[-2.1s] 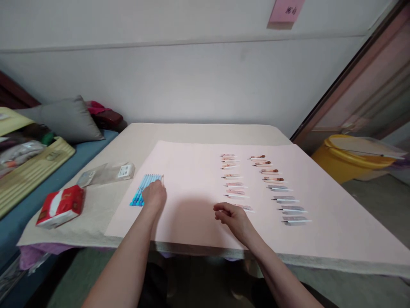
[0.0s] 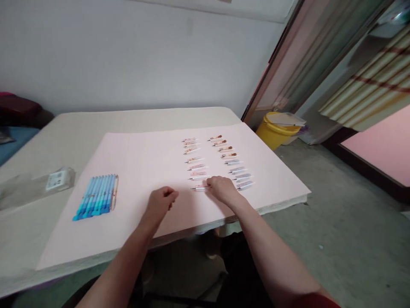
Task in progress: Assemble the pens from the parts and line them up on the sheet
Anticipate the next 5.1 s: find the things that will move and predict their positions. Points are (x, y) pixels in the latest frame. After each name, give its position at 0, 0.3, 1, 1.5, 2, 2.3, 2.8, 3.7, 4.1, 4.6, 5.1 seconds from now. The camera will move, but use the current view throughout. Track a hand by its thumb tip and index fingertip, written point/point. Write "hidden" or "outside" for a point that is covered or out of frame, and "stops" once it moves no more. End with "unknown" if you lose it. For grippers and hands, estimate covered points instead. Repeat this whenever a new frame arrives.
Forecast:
pink pen barrel: (204, 187) (204, 187) (204, 187) (204, 187) (204, 187) (204, 187) (204, 187) (204, 187) (196, 185) (178, 196) (182, 196)
white pen tip section: (197, 187) (197, 188) (186, 197) (177, 193) (165, 187) (164, 186) (171, 187) (167, 190) (156, 185) (152, 186) (150, 186)
thin pen refill: (202, 190) (202, 190) (201, 187) (200, 186) (180, 193) (181, 192) (180, 193) (174, 195) (166, 190) stops
left hand: (176, 192)/(175, 197) (188, 203)/(186, 202) (184, 197)/(183, 198) (172, 191)/(172, 191) (163, 189)/(161, 186) (163, 186)/(161, 185) (171, 186)/(170, 187) (168, 186)/(166, 188) (159, 183)/(156, 185) (154, 184)/(152, 186) (154, 182)/(152, 185)
right hand: (212, 187)/(208, 188) (203, 188)/(203, 188) (188, 199)/(188, 198) (214, 189)/(211, 191) (195, 196)/(196, 201) (196, 196)/(196, 200) (189, 197)/(188, 202) (184, 196)/(185, 197) (205, 186)/(207, 187) (187, 198)/(188, 197) (187, 199)/(189, 198)

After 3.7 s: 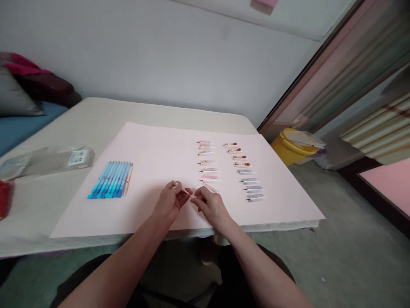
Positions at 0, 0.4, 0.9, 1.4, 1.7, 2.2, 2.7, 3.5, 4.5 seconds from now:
pink pen barrel: (209, 187) (209, 186) (192, 194) (196, 194) (194, 194) (193, 193) (192, 195) (188, 193) (188, 194)
white pen tip section: (178, 186) (168, 179) (163, 179) (163, 179) (167, 179) (171, 180) (173, 178) (175, 179) (176, 182)
thin pen refill: (188, 192) (181, 186) (179, 186) (180, 187) (182, 187) hidden hidden hidden hidden
left hand: (183, 182)/(180, 183) (173, 178)/(171, 179) (169, 178)/(167, 179) (169, 176)/(167, 178) (174, 177)/(172, 179) (177, 179)/(175, 179) (178, 178)/(177, 178) (177, 177)/(175, 175) (173, 174)/(172, 176)
right hand: (196, 195)/(197, 196) (216, 189)/(218, 191) (198, 197)/(198, 197) (198, 199)/(199, 198) (198, 197)/(197, 198) (198, 196)/(193, 197) (196, 194)/(193, 193) (191, 196)/(189, 198) (191, 197)/(189, 200)

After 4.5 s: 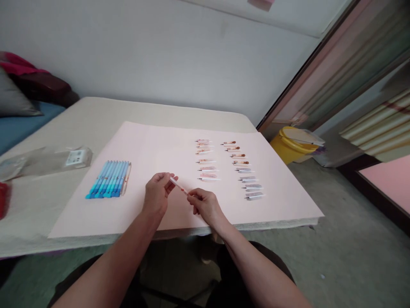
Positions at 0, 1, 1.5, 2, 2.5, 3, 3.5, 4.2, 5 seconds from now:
white pen tip section: (174, 181) (173, 180) (174, 181) (174, 182) (175, 182) (179, 175) (178, 172) stops
left hand: (171, 173)/(170, 175) (169, 172)/(171, 173) (170, 172)/(171, 172) (172, 174)/(171, 174) (172, 173)/(172, 174) (186, 185)/(186, 183) (187, 186)/(185, 185) (186, 185)/(185, 184) (184, 182)/(182, 184)
right hand: (189, 196)/(187, 199) (188, 196)/(187, 200) (188, 196)/(185, 200) (188, 197)/(185, 200) (189, 197)/(185, 201) (190, 192)/(186, 195) (188, 194)/(186, 198) (189, 194)/(184, 198) (185, 205)/(184, 198)

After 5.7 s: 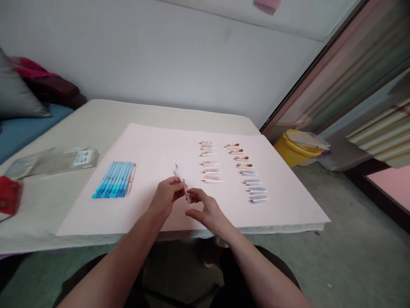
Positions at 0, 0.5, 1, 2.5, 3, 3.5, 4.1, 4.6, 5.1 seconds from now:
pink pen barrel: (186, 193) (161, 177) hidden (136, 186) stops
white pen tip section: (178, 172) (161, 166) (138, 168) stops
white pen tip section: (205, 181) (205, 181) (205, 181) (205, 181) (204, 184) (191, 190) (188, 186) (177, 182) (176, 179)
thin pen refill: (213, 182) (213, 182) (213, 182) (213, 182) (207, 187) (194, 192) (195, 185) stops
left hand: (186, 183)/(185, 183) (162, 179)/(160, 176) (137, 173)/(135, 174) (191, 191)/(188, 194) (198, 199)/(196, 200) (196, 195)/(196, 196) (188, 188)/(188, 187) (177, 180)/(176, 179) (179, 178)/(177, 179)
right hand: (188, 213)/(187, 193) (191, 202)/(190, 192) (190, 203)/(188, 198) (223, 183)/(221, 182) (213, 189)/(212, 189) (198, 198)/(199, 197) (204, 191)/(199, 191) (209, 188)/(205, 188) (206, 190)/(202, 191)

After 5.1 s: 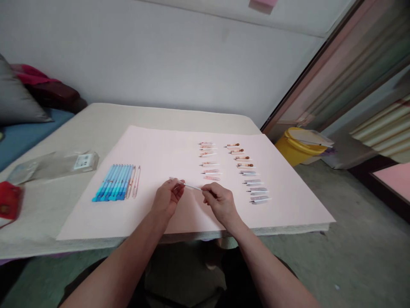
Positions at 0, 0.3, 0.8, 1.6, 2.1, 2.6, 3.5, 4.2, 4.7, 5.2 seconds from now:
pink pen barrel: (212, 178) (212, 178) (212, 178) (210, 178) (208, 180) (198, 190) (198, 190) (195, 191) stops
white pen tip section: (175, 181) (179, 183) (183, 186) (173, 182) (172, 182) (168, 181) (175, 181) (174, 180) (177, 182) (178, 183)
thin pen refill: (194, 187) (192, 190) (192, 191) (184, 186) (184, 186) (183, 184) (188, 187) hidden hidden hidden
left hand: (178, 180)/(177, 180) (183, 183)/(182, 183) (187, 186)/(185, 187) (176, 181)/(175, 182) (176, 181)/(174, 181) (171, 180)/(169, 181) (182, 181)/(179, 184) (181, 179)/(180, 181) (181, 178)/(179, 181) (178, 177)/(175, 182)
right hand: (205, 192)/(201, 192) (200, 195)/(196, 195) (198, 195)/(195, 196) (214, 183)/(215, 182) (212, 184)/(214, 185) (202, 193)/(202, 193) (202, 192)/(200, 193) (200, 190)/(197, 197) stops

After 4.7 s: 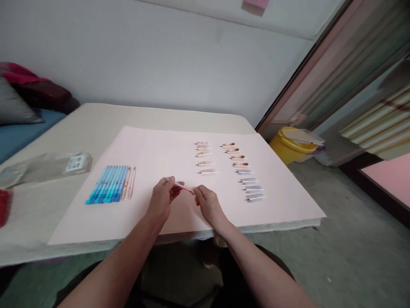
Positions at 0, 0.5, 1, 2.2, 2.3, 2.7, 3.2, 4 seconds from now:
left hand: (176, 178)/(175, 181) (173, 177)/(171, 182) (171, 177)/(168, 175) (171, 174)/(166, 173) (170, 174)/(166, 176) (171, 176)/(164, 172) stops

